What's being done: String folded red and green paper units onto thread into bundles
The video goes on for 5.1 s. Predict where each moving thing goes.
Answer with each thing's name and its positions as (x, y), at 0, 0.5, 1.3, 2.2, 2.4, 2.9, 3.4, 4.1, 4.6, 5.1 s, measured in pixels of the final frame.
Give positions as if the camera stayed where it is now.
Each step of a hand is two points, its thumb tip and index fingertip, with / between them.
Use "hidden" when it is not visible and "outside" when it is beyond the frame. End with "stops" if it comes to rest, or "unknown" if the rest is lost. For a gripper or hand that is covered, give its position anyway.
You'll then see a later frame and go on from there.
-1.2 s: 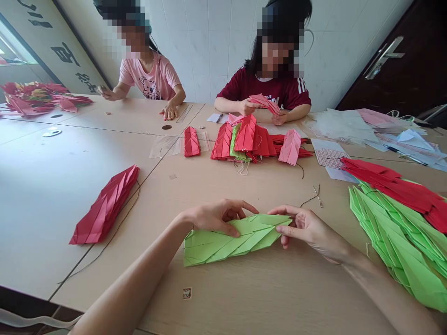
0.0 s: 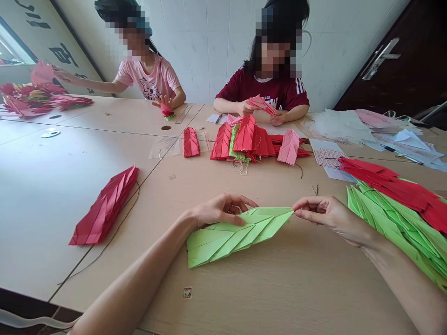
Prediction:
green folded paper bundle with dark thread: (237, 234) (236, 237) (239, 232) (240, 237) (240, 236) (245, 222) (241, 216) (254, 209) stops
left hand: (251, 226)/(261, 209) (250, 227)/(260, 213) (250, 217)/(259, 204) (251, 219)/(262, 210) (251, 220)/(263, 209) (250, 204)/(256, 187) (243, 198)/(243, 183) (245, 210)/(249, 178) (248, 206)/(249, 177) (245, 185)/(248, 179)
right hand: (293, 211)/(291, 215) (292, 206)/(292, 211) (284, 208)/(275, 201) (296, 203)/(289, 204) (299, 204)/(295, 206) (280, 211)/(278, 219) (272, 217)/(264, 214) (264, 225)/(271, 234) (266, 226)/(272, 235) (266, 228)/(270, 235)

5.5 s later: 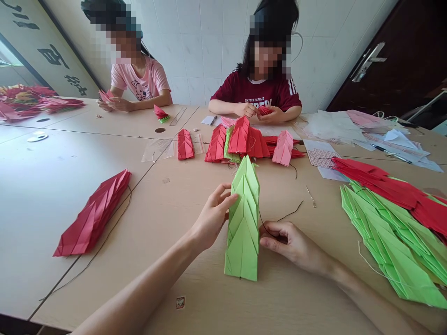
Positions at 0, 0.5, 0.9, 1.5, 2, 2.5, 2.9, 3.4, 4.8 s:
green folded paper bundle with dark thread: (244, 221) (229, 228) (226, 226) (231, 207) (224, 200) (243, 210) (257, 208) (219, 186) (89, 216)
left hand: (242, 194)/(240, 190) (233, 195)/(233, 197) (229, 193)/(230, 198) (217, 180)/(221, 178) (213, 175)/(211, 175) (237, 189)/(235, 180) (258, 215)/(258, 209) (214, 203)/(211, 182) (234, 195)/(241, 199)
right hand: (258, 239)/(261, 246) (263, 226)/(262, 241) (252, 258)/(263, 275) (243, 332)/outside (275, 282)/(287, 300) (251, 233)/(247, 227) (272, 212)/(269, 225) (272, 204)/(269, 217) (269, 211)/(266, 221)

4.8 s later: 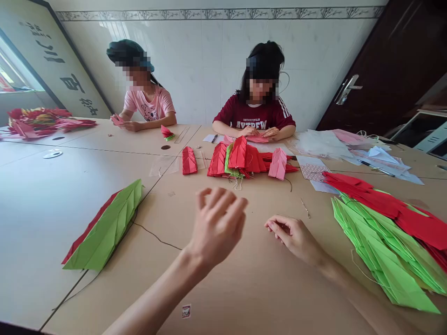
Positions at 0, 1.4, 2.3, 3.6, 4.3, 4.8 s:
green folded paper bundle with white thread: (378, 258) (278, 248) (158, 262) (254, 205) (247, 214) (249, 223)
left hand: (236, 205)/(242, 208) (281, 258)/(280, 225) (150, 252)/(172, 227) (241, 222)/(245, 200) (230, 225)/(239, 205) (234, 235)/(245, 214)
right hand: (268, 221)/(266, 232) (282, 216)/(295, 195) (300, 199)/(297, 197) (278, 220)/(273, 216) (324, 211)/(308, 191) (259, 238)/(256, 212)

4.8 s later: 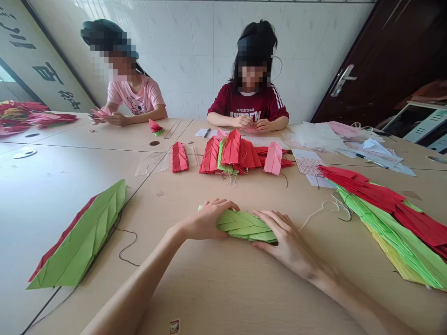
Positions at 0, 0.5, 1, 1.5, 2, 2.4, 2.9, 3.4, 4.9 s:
green folded paper bundle with white thread: (243, 225) (250, 226) (257, 232) (261, 230) (260, 227) (264, 229) (256, 201) (254, 196) (258, 195)
left hand: (227, 237)/(239, 214) (233, 242)/(244, 213) (222, 246)/(233, 223) (219, 244)/(230, 220) (218, 239)/(226, 216) (226, 242)/(235, 219) (220, 206)/(224, 190) (214, 199)/(220, 190) (220, 202)/(230, 193)
right hand: (254, 239)/(251, 211) (263, 243)/(257, 208) (258, 247)/(250, 224) (262, 242)/(254, 219) (261, 244)/(253, 213) (244, 240)/(237, 216) (250, 202)/(243, 196) (233, 204)/(232, 186) unknown

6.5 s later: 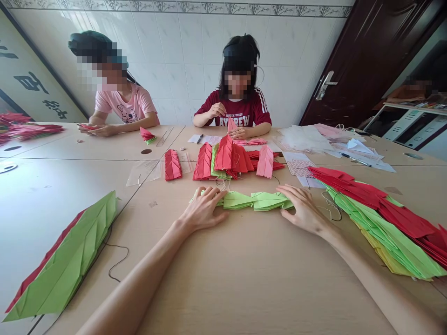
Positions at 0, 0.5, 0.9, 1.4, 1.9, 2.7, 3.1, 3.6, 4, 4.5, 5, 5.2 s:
green folded paper bundle with white thread: (251, 200) (234, 205) (239, 203) (243, 201) (243, 199) (250, 199) (252, 197) stops
left hand: (228, 212)/(229, 193) (244, 222)/(247, 197) (239, 212)/(241, 198) (238, 211)/(238, 190) (223, 205)/(230, 192) (203, 201)/(209, 194) (205, 199)/(208, 189) stops
right hand: (281, 206)/(274, 190) (263, 213)/(257, 200) (270, 212)/(270, 194) (249, 215)/(249, 193) (241, 203)/(240, 189) (242, 202)/(236, 195) (233, 207)/(227, 196) (217, 203)/(215, 189) (229, 200)/(225, 189) (227, 204)/(222, 193) (227, 205)/(221, 188) (227, 205)/(222, 190)

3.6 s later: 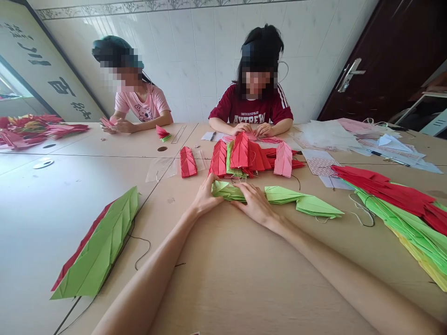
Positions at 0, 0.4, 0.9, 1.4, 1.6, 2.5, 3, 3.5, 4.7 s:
left hand: (219, 196)/(220, 184) (220, 196)/(220, 184) (220, 198)/(222, 184) (221, 197)/(221, 184) (220, 196)/(221, 184) (223, 199)/(224, 187) (225, 199)/(224, 186) (226, 199)/(225, 186) (240, 207)/(232, 187)
right hand: (233, 200)/(231, 186) (245, 198)/(241, 187) (244, 202)/(238, 191) (243, 203)/(237, 186) (243, 203)/(238, 187) (241, 200)/(235, 186) (242, 199)/(236, 186) (242, 198)/(235, 185) (248, 205)/(238, 199)

